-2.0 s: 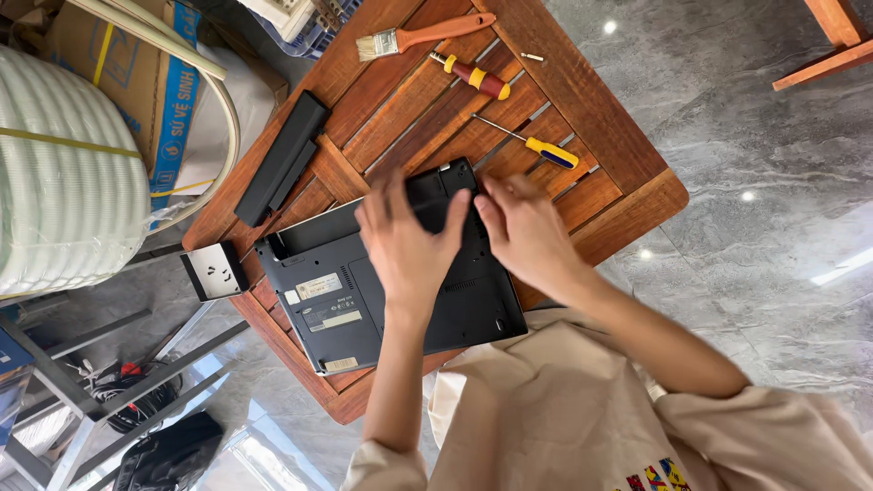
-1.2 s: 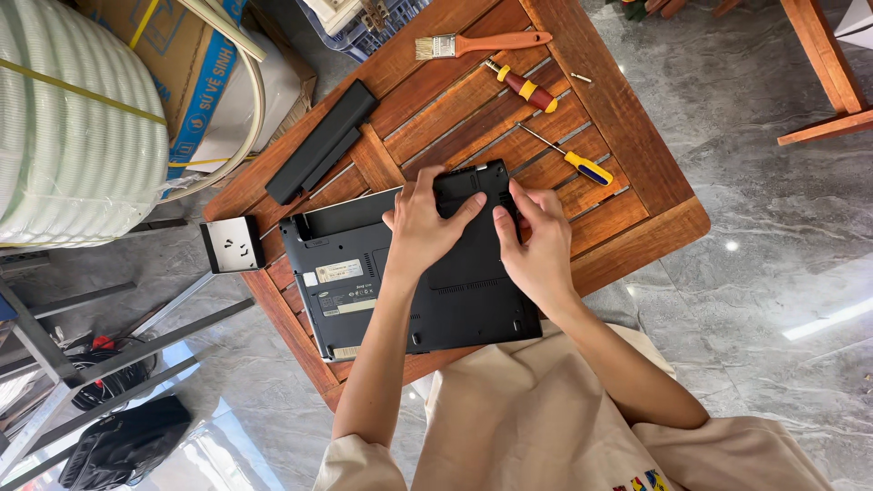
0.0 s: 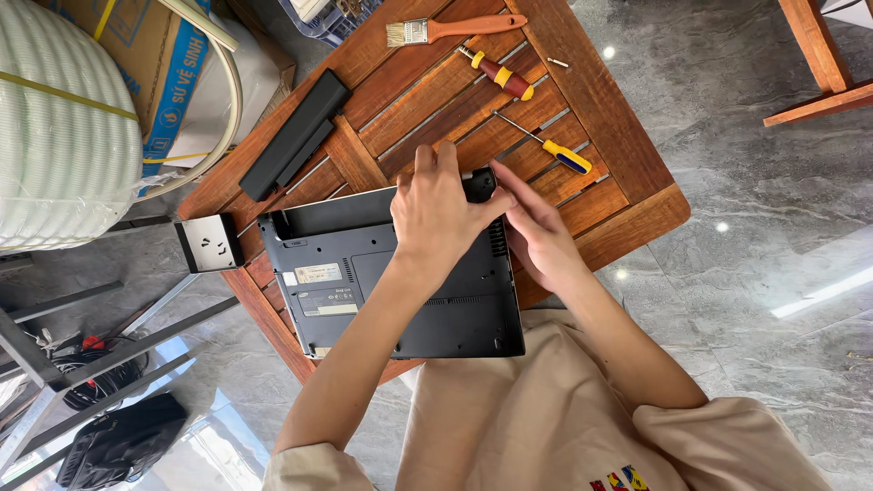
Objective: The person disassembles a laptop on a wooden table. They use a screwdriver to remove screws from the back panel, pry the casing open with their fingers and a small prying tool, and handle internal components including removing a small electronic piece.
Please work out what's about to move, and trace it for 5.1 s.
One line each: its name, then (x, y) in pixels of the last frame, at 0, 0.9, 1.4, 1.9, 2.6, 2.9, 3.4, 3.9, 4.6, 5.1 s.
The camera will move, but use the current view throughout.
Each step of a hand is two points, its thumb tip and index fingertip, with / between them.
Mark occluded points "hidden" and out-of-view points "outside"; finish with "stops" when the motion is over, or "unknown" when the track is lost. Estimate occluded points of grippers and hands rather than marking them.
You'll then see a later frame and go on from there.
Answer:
black laptop: (391, 271) (381, 276) (383, 273) (392, 273) (389, 278) (389, 281) (378, 278) (373, 285) (367, 281) (366, 283)
left hand: (498, 192)/(453, 167) (498, 197)/(452, 193) (495, 199)/(449, 190) (505, 215)/(456, 194) (511, 222)/(455, 195) (506, 217)/(452, 198) (495, 218)/(446, 194) (489, 216)/(472, 190) (484, 201)/(469, 196) (483, 213)/(466, 197)
right hand: (501, 202)/(493, 170) (492, 178)/(462, 172) (491, 176)/(459, 180) (495, 179)/(464, 183) (489, 180)/(458, 185) (488, 183)/(460, 186) (482, 182)/(456, 185) (488, 181)/(467, 193) stops

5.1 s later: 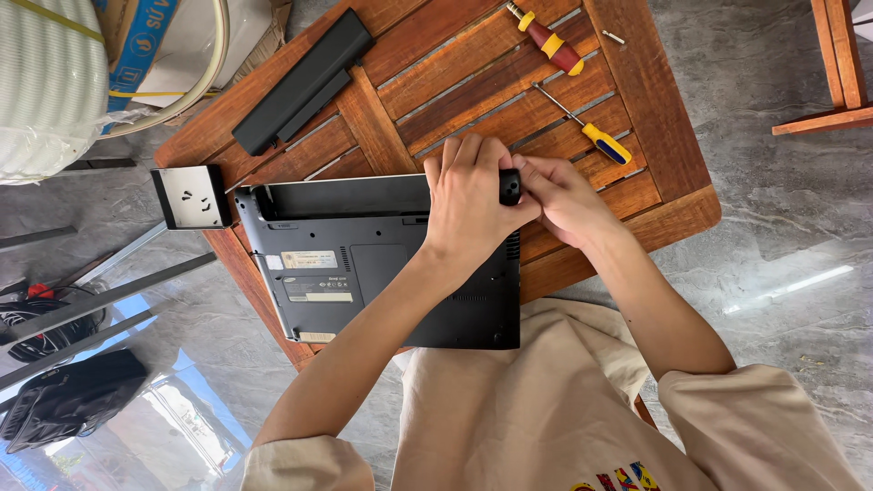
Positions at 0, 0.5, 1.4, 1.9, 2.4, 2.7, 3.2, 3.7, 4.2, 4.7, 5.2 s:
red and yellow screwdriver: (550, 42) (550, 42) (550, 42) (550, 42) (541, 26) (524, 117) (487, 205) (482, 216) (481, 226) (471, 236) (461, 231)
small metal screwdriver bit: (614, 37) (614, 37) (614, 37) (614, 37) (614, 64) (614, 85) (543, 186) (543, 199) (534, 211) (522, 219) (501, 189)
left hand: (516, 196)/(502, 177) (499, 198)/(484, 156) (484, 171)/(464, 133) (512, 85)/(480, 97) (550, 26)/(537, 53) (525, 126)/(528, 108) (509, 208)/(503, 188) (504, 218)/(499, 199) (502, 225)/(496, 208) (492, 234)/(483, 222) (472, 221)/(479, 202)
right hand: (517, 162)/(498, 176) (485, 175)/(487, 160) (482, 158)/(498, 135) (605, 52)/(627, 15) (606, 37)/(608, 36) (623, 79)/(622, 65) (548, 182)/(551, 173) (551, 202)/(553, 192) (534, 216)/(537, 204) (520, 219)/(521, 210) (500, 233)/(508, 182)

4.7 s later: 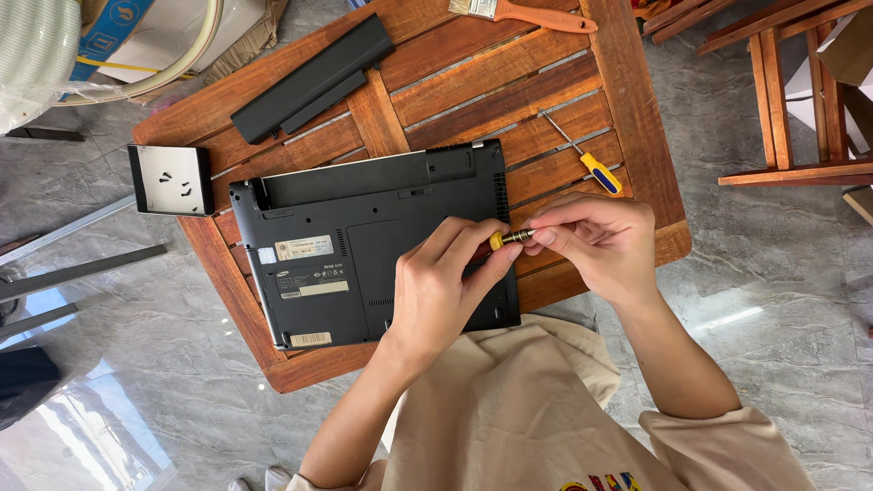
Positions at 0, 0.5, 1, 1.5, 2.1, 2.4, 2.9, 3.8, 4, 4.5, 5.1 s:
red and yellow screwdriver: (488, 244) (477, 238) (524, 225) (514, 237) (570, 180) (581, 139) (547, 118) (530, 132) (520, 136) (521, 128) (511, 129)
small metal screwdriver bit: (532, 233) (519, 202) (492, 189) (497, 172) (502, 152) (514, 139) (506, 139) hidden hidden hidden hidden
left hand: (509, 244)/(502, 231) (492, 230)/(498, 213) (489, 214)/(489, 194) (470, 203)/(482, 198) (472, 166)/(460, 143) (502, 175)/(461, 128) (503, 177)/(463, 134) stops
right hand: (532, 233)/(533, 225) (510, 245)/(522, 197) (508, 231)/(516, 202) (505, 246)/(503, 221) (554, 187)/(563, 167) (569, 146)/(588, 121) (548, 116)/(557, 105) (512, 134)/(520, 118) (500, 140)/(505, 124) (510, 136)/(512, 105) (496, 138)/(495, 98)

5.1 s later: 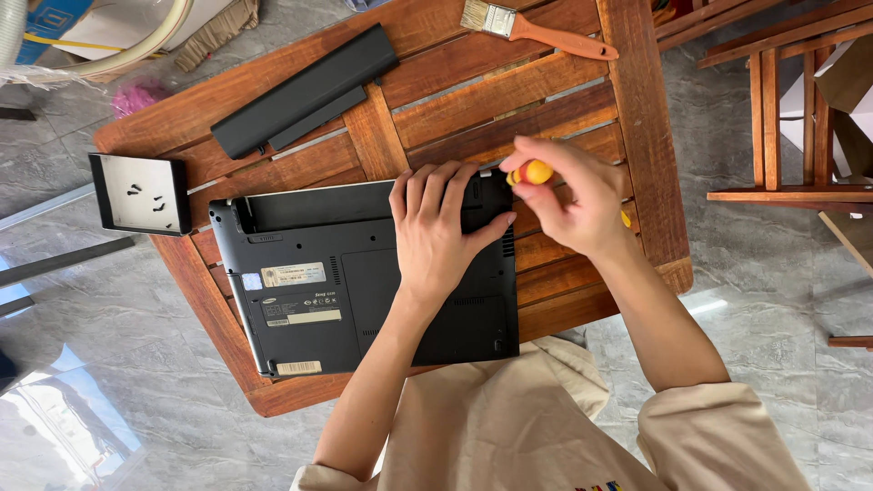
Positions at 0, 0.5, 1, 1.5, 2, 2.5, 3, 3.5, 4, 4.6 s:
black laptop: (370, 273) (370, 273) (370, 273) (370, 273) (370, 273) (370, 273) (370, 273) (380, 289) (372, 297) (366, 299)
red and yellow screwdriver: (528, 173) (536, 170) (536, 166) (551, 141) (540, 139) (526, 150) stops
small metal screwdriver bit: hidden hidden hidden (514, 173) (547, 195) (546, 201) stops
left hand: (508, 211)/(470, 168) (507, 213)/(470, 168) (507, 213)/(471, 169) (512, 210)/(472, 170) (527, 218)/(481, 166) (509, 212)/(488, 176) (512, 220)/(450, 178) (509, 232)/(480, 203) (500, 256)/(493, 235) (498, 267)/(491, 242)
right hand: (512, 183)/(514, 141) (513, 179)/(533, 162) (510, 181)/(532, 143) (549, 148)/(566, 117) (520, 134)/(537, 105) (550, 196)/(547, 180) (511, 245)/(512, 220) (529, 239)/(512, 217) (536, 233)/(509, 205) (535, 224)/(506, 204)

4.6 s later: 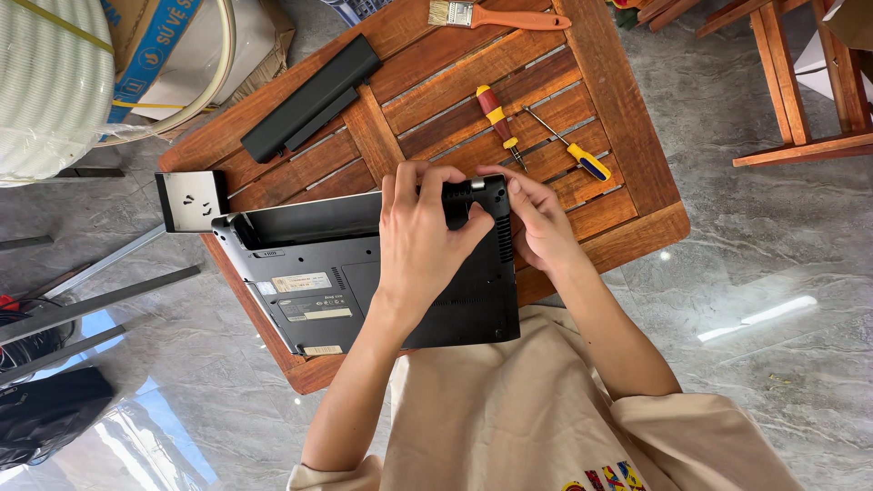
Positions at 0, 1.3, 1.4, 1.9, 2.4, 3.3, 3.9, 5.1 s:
left hand: (470, 209)/(457, 185) (510, 220)/(458, 203) (510, 216)/(461, 196) (515, 205)/(489, 184) (503, 201)/(478, 176) (500, 201)/(480, 175) (503, 207)/(486, 177) (497, 214)/(476, 182)
right hand: (512, 180)/(486, 167) (508, 186)/(475, 184) (504, 187)/(474, 187) (501, 178)/(475, 185) (496, 169)/(471, 175) (502, 223)/(477, 222) (505, 230)/(481, 232) (515, 243)/(488, 222)

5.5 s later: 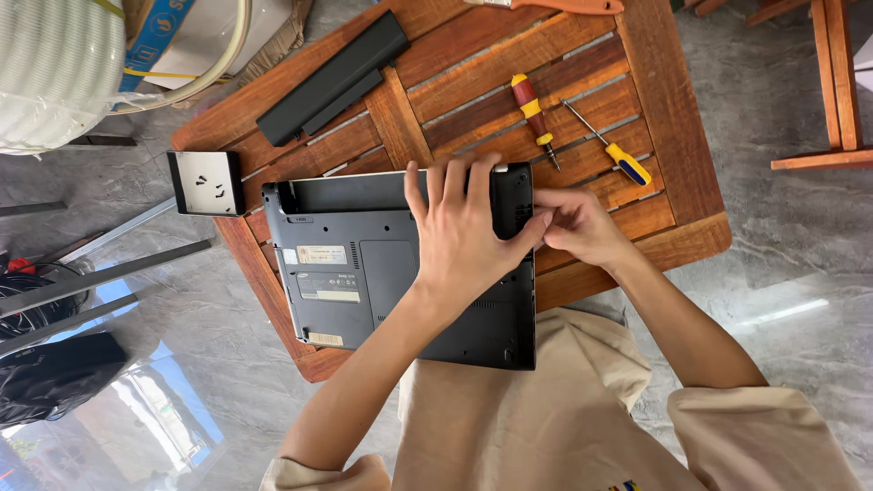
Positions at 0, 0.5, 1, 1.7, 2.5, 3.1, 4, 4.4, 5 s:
black laptop: (405, 265) (399, 267) (394, 262) (397, 260) (400, 257) (399, 244) stops
red and yellow screwdriver: (532, 110) (532, 110) (532, 110) (532, 110) (532, 110) (532, 110) (535, 109) (535, 104) (553, 101)
small metal screwdriver bit: (557, 165) (557, 165) (557, 165) (557, 165) (557, 165) (557, 165) hidden hidden (522, 140)
left hand: (538, 213)/(497, 164) (528, 213)/(498, 178) (525, 209)/(501, 179) (523, 203)/(497, 167) (533, 284)/(506, 193) (503, 331)/(528, 251) (527, 184)/(479, 125) (533, 179)/(489, 142) (525, 173)/(482, 137)
right hand: (544, 233)/(511, 219) (543, 242)/(513, 208) (543, 239)/(513, 208) (539, 228)/(514, 195) (531, 222)/(499, 192) (502, 190)/(510, 163) (540, 128)/(561, 104) (526, 117)/(534, 112) (538, 113)/(546, 68)

